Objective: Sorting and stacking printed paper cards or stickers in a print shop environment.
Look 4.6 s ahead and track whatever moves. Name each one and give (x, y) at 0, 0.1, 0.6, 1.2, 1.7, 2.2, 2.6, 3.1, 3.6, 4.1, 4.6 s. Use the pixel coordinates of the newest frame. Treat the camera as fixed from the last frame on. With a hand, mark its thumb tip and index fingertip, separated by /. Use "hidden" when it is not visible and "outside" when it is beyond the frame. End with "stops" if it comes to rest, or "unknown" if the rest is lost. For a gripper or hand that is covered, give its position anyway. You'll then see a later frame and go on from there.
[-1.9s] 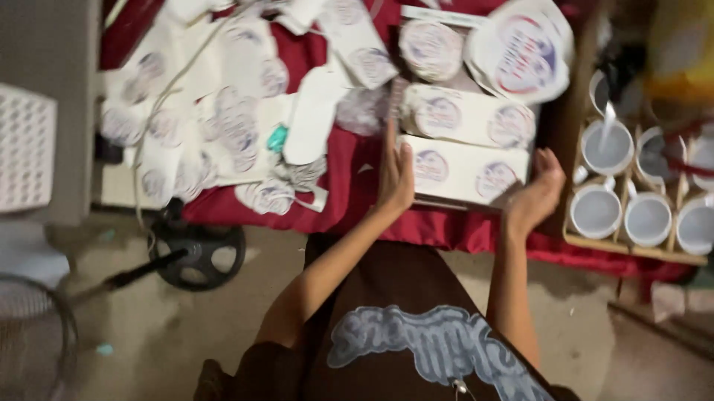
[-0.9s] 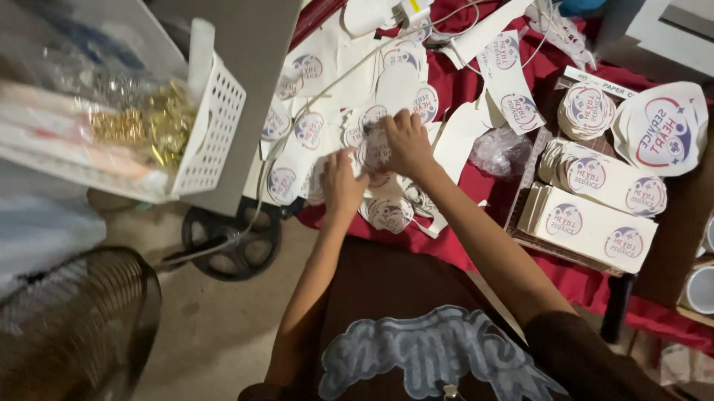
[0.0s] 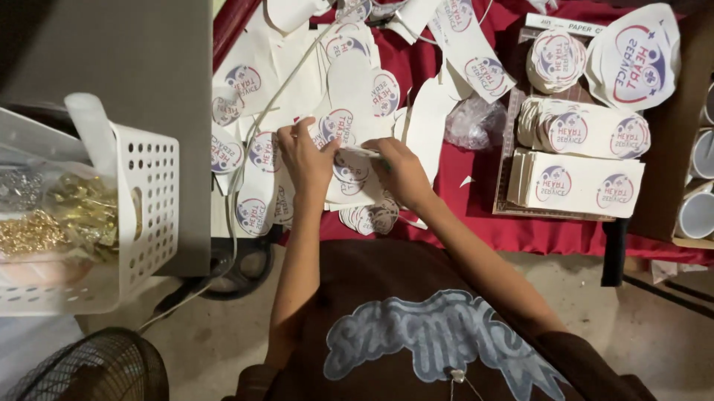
stack of round logo stickers: (359, 156) (374, 150) (403, 129) (401, 142) (388, 139) (395, 160) (384, 154) (390, 154) (394, 150) (401, 146) (471, 88)
left hand: (338, 144)/(311, 122) (337, 144)/(310, 121) (309, 153)/(305, 148) (337, 134)/(326, 106) (387, 149)/(386, 140) (391, 165)/(395, 153) (375, 157)/(381, 143) (363, 137)/(399, 143) (366, 132)/(393, 140) (371, 130)/(397, 139) (381, 134)/(381, 128)
right hand: (373, 162)/(368, 147) (378, 160)/(374, 142) (404, 136)/(404, 121) (405, 147)/(398, 135) (390, 158)/(402, 119) (432, 118)/(427, 115) (445, 140)/(460, 107) (390, 165)/(393, 134) (396, 162)/(404, 128) (407, 156)/(418, 120) (485, 112)/(494, 87)

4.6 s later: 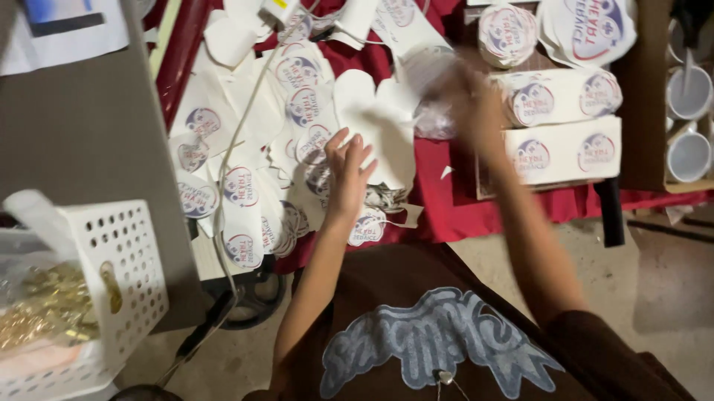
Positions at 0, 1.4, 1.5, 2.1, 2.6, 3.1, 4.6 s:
stack of round logo stickers: (433, 76) (512, 41) (512, 41) hidden hidden hidden hidden
second stack of round logo stickers: (366, 227) (366, 227) (366, 227) (338, 235) (365, 217) (428, 186) (517, 57)
left hand: (350, 140)/(352, 133) (227, 188)/(207, 173) (256, 193)/(234, 180) (346, 247)/(329, 231) (358, 236)/(356, 205) (421, 211)/(425, 178) (348, 201)/(345, 177)
right hand: (454, 96)/(457, 69) (402, 187)/(393, 176) (387, 226)/(377, 217) (364, 236)/(359, 204) (382, 235)/(375, 201) (446, 200)/(441, 183) (500, 88)/(508, 30)

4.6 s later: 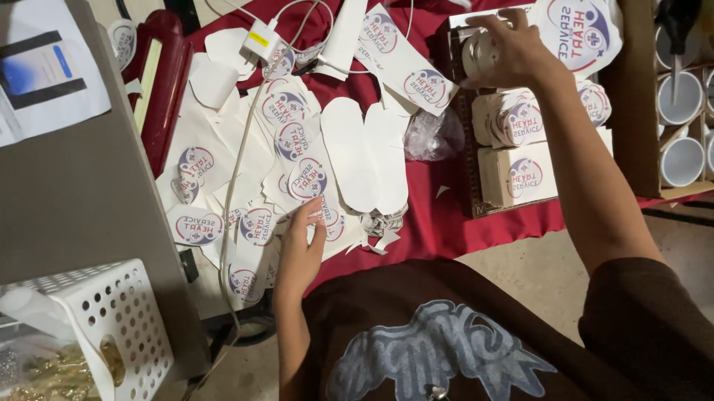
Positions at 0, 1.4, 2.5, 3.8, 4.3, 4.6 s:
oblong two-logo sticker: (349, 154) (330, 156) (371, 153) (536, 116) (535, 106) (544, 116)
left hand: (322, 222)/(317, 198) (315, 197)/(296, 181) (305, 197)/(301, 186) (274, 221)/(269, 207) (274, 220)/(267, 207) (288, 206)/(258, 197)
right hand: (470, 85)/(473, 23) (372, 178)/(367, 146) (403, 172)/(365, 160) (565, 104)/(555, 91) (556, 99)/(565, 80) (516, 113)/(513, 86)

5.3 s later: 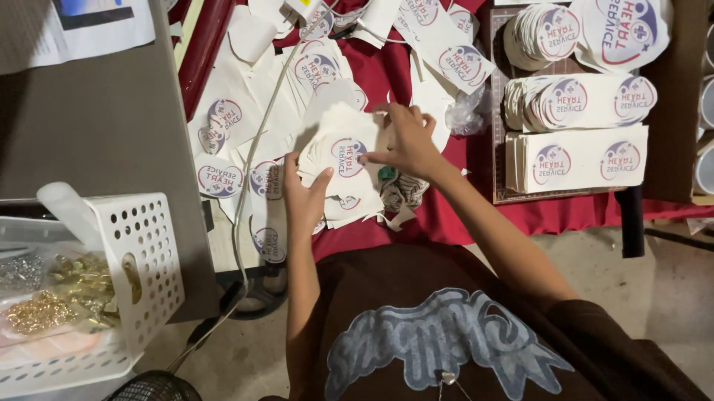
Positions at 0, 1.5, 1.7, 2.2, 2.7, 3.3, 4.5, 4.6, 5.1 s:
stack of square logo sheets: (344, 154) (335, 163) (330, 168) (340, 171) (336, 167) (344, 196) (364, 172) (365, 171) (390, 173)
single square logo sheet: hidden hidden hidden hidden hidden hidden (418, 165) (422, 165) (439, 167)
left hand: (331, 171)/(306, 153) (329, 176)/(278, 150) (342, 168)/(282, 151) (308, 173)/(300, 165) (307, 172)/(299, 167) (336, 210)/(327, 220) (356, 186)/(353, 163) (355, 185)/(353, 163) (388, 194)/(387, 166)
right hand: (360, 165)/(380, 119) (353, 179)/(362, 142) (353, 184)/(358, 148) (352, 179)/(360, 154) (367, 150)/(359, 160) (394, 220)/(386, 216) (429, 155)/(428, 154) (436, 154)/(435, 153) (452, 156)/(467, 153)

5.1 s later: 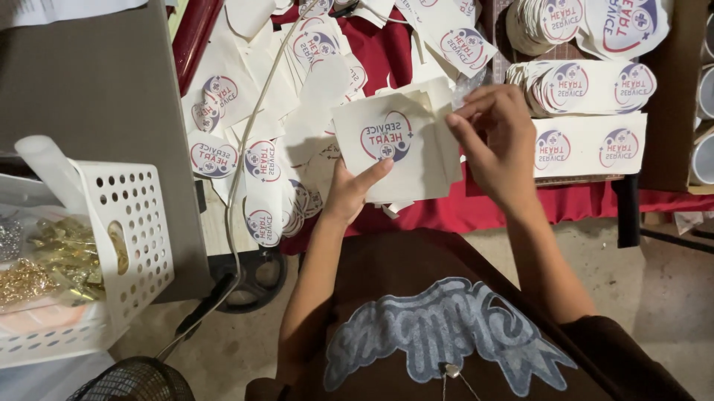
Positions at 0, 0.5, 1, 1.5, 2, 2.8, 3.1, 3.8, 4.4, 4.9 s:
stack of square logo sheets: (390, 145) (378, 147) (352, 143) (364, 135) (425, 152) (468, 189) (473, 188) (461, 191) (473, 192) (465, 196)
single square logo sheet: (442, 131) (444, 141) (509, 67) hidden hidden hidden hidden hidden hidden hidden
left hand: (388, 163)/(387, 137) (379, 168)/(376, 141) (347, 172)/(353, 150) (364, 159)/(364, 133) (407, 163)/(397, 127) (448, 190)/(448, 160) (449, 191)/(455, 146) (445, 195)/(449, 138) (442, 193)/(463, 159) (437, 187)/(441, 172)
right hand: (456, 119)/(470, 116) (459, 119)/(473, 119) (572, 73)/(589, 54) (421, 178)/(414, 146) (436, 169)/(443, 150) (463, 209)/(494, 198) (459, 208)/(515, 194) (457, 204)/(475, 195) (459, 210)/(487, 197) (460, 222)/(467, 203)

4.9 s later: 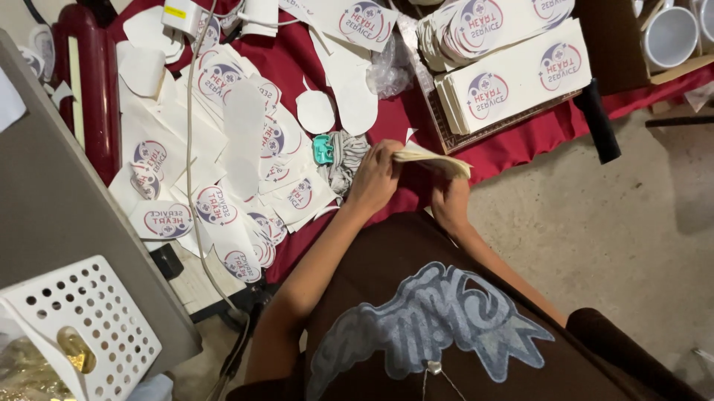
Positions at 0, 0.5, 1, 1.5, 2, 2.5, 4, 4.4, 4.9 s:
stack of square logo sheets: (431, 162) (441, 133) outside outside outside outside stops
bunch of oblong two-logo stickers: (226, 234) (226, 234) (226, 234) (226, 234) (226, 234) (226, 234) (278, 194) (333, 162) (365, 142)
left hand: (401, 163)/(396, 148) (411, 153)/(398, 142) (443, 94)/(402, 64) outside (363, 158)/(350, 150) (285, 184)/(247, 191) (253, 193)/(242, 202) (308, 138)/(288, 122) (353, 121)/(370, 114)
right hand: (441, 185)/(440, 164) (451, 153)/(464, 136) outside outside outside (320, 72)/(296, 68) (277, 190)/(274, 158) (340, 157)/(335, 137) (344, 59)/outside

